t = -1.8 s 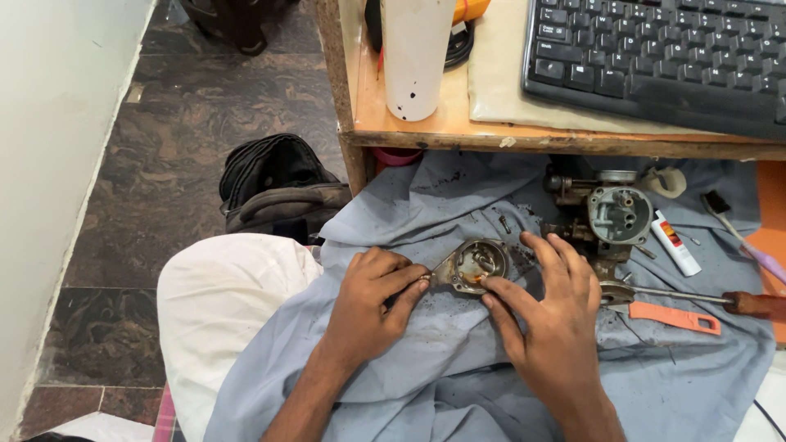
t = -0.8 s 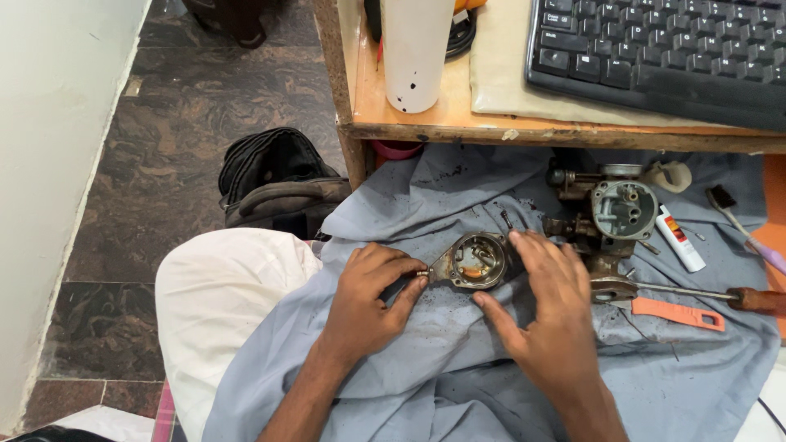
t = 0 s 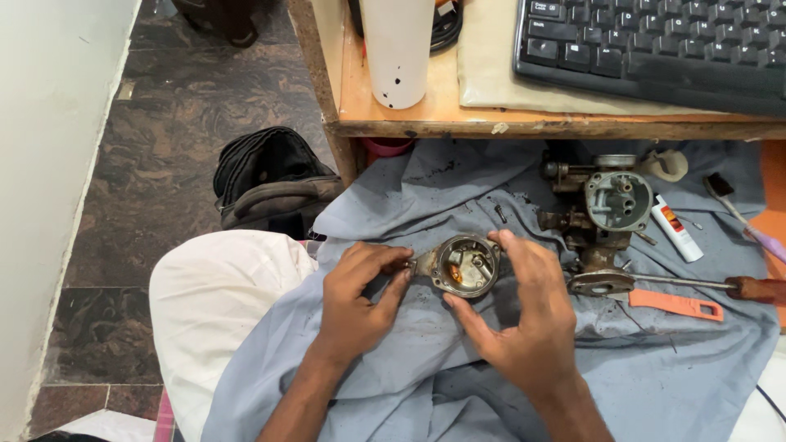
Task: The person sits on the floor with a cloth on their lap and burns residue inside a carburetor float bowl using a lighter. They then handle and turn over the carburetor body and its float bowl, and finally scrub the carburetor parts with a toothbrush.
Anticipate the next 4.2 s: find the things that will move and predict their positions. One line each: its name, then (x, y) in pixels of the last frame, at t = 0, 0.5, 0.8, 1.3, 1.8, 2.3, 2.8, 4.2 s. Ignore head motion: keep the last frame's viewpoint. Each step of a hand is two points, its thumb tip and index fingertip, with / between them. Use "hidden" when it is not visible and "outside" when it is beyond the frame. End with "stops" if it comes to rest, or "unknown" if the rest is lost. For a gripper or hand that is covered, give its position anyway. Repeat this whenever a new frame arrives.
round metal carburetor float bowl: (465, 266) (473, 234) (442, 236) (431, 221) (438, 203) (434, 180) (444, 180) (515, 159)
left hand: (408, 275)/(405, 254) (439, 281)/(430, 238) (387, 299)/(380, 250) (321, 214)/(330, 178) (354, 162)/(384, 132) (358, 141)/(383, 120) (381, 171)/(391, 145) (487, 177)/(458, 114)
right hand: (452, 299)/(507, 235) (491, 270)/(549, 163) (458, 275)/(546, 160) (404, 283)/(528, 187) (353, 217)/(471, 112) (375, 208)/(537, 129) (398, 211)/(486, 122) (517, 189)/(517, 130)

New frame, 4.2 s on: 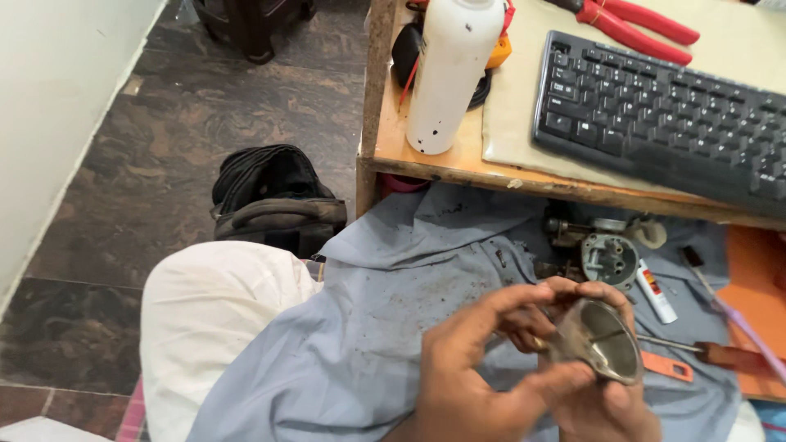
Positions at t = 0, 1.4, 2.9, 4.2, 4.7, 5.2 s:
round metal carburetor float bowl: (596, 341) hidden hidden hidden (594, 310) (549, 293)
left hand: (580, 372)/(546, 291) outside outside/(756, 339) outside (538, 352)/(529, 319) (505, 326)/(507, 284)

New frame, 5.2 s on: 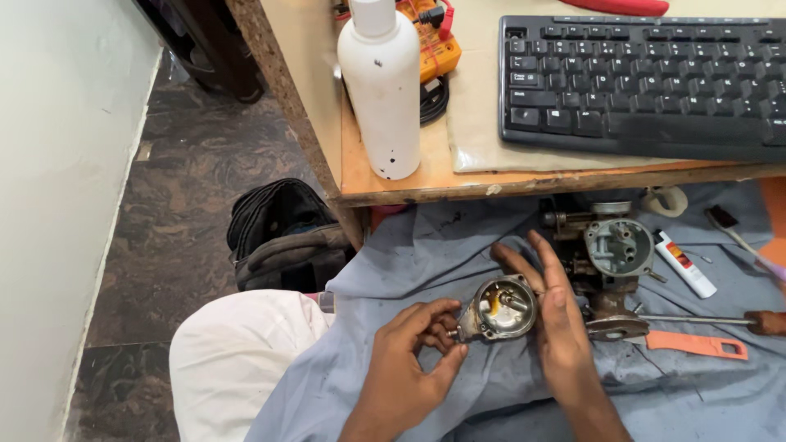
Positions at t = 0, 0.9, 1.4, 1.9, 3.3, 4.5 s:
round metal carburetor float bowl: (504, 308) (499, 289) (514, 305) (522, 321) (515, 318) (528, 323)
metal carburetor body: (609, 260) (609, 260) (609, 260) (609, 260) (682, 298) (724, 312)
left hand: (464, 351)/(459, 305) (464, 329)/(458, 294) (472, 344)/(470, 306) (481, 361)/(479, 317) (471, 356)/(467, 318) (482, 361)/(478, 323)
right hand: (563, 288)/(538, 238) (520, 332)/(517, 315) (713, 320)/(711, 316) (639, 294)/(733, 240) (622, 314)/(743, 243) (728, 342)/(769, 252)

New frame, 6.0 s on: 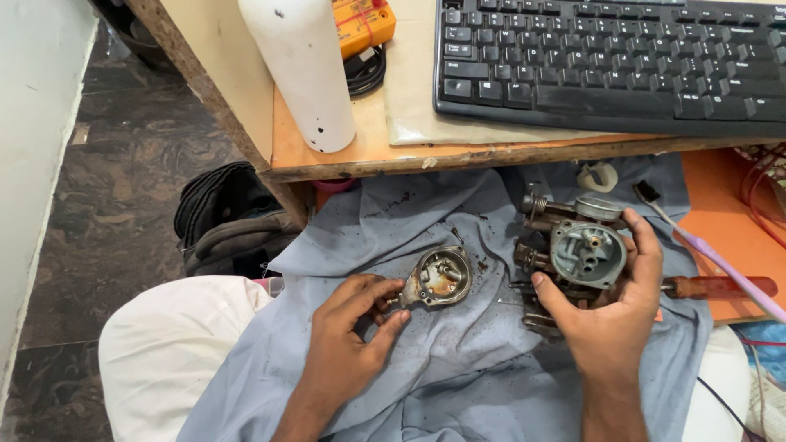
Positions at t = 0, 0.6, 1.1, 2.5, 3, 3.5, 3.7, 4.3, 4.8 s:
round metal carburetor float bowl: (441, 276) (447, 280) (445, 280) (444, 286) stops
metal carburetor body: (576, 260) (572, 259) (544, 265) (550, 270) (550, 271) stops
left hand: (407, 319)/(401, 284) (411, 327)/(407, 292) (406, 327)/(406, 288) (411, 339)/(413, 304) (409, 340)/(409, 307) (407, 342)/(409, 307) stops
right hand: (535, 276)/(625, 211) (531, 277)/(615, 212) (512, 283)/(585, 212) (512, 287)/(588, 220) (512, 287)/(586, 221) (512, 288)/(586, 222) stops

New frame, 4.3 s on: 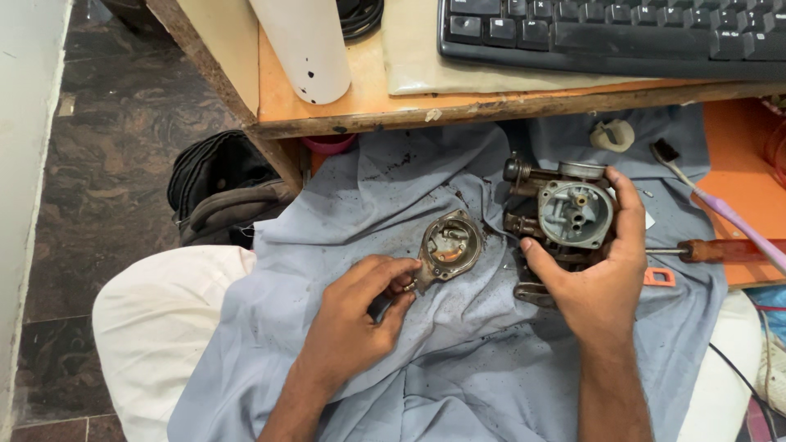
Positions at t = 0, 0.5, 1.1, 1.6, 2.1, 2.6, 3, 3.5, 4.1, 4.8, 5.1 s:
round metal carburetor float bowl: (451, 246) (454, 245) (454, 241) (455, 238) (453, 238) (452, 240) (453, 240) (440, 232) (415, 213) stops
metal carburetor body: (565, 223) (564, 225) (573, 226) (581, 229) (581, 226) (600, 225) (604, 226) (610, 225) (606, 235) stops
left hand: (412, 301)/(417, 267) (414, 300)/(418, 266) (414, 287)/(415, 255) (415, 277)/(413, 245) (412, 276)/(411, 241) (409, 277)/(412, 243) (408, 272)/(406, 240) (402, 268)/(398, 261) (390, 264)/(387, 254) (390, 269)/(388, 244) (411, 267)/(379, 223)
right hand: (524, 243)/(606, 170) (526, 243)/(605, 171) (532, 247)/(611, 168) (540, 249)/(625, 168) (539, 247)/(623, 167) (598, 237)/(624, 179) (660, 219)/(630, 189) (666, 222)/(641, 186) (634, 218)/(652, 183) (654, 220)/(591, 204) (650, 223)/(593, 199)

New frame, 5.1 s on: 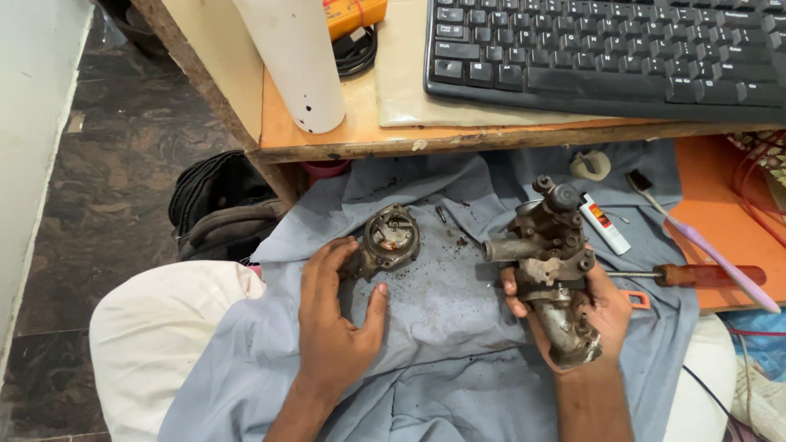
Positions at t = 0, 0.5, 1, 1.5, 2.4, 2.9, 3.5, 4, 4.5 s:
metal carburetor body: (553, 263) (550, 260) (539, 261) (546, 257) (538, 266) (545, 264) (508, 272) (530, 258) (543, 256)
left hand: (380, 287)/(351, 245) (378, 289)/(354, 252) (486, 332)/(463, 277) (525, 298)/(519, 273) (493, 260)/(510, 282) (503, 245)/(508, 225) (472, 243)/(486, 234) (491, 233)/(496, 225) (499, 279)/(511, 224)
right hand: (592, 251)/(544, 228) (591, 249)/(541, 231) (586, 254)/(559, 220) (576, 259)/(601, 212) (579, 266)/(584, 219) (623, 299)/(598, 223) (577, 287)/(527, 235) (601, 263)/(535, 222) (615, 259)/(546, 220)

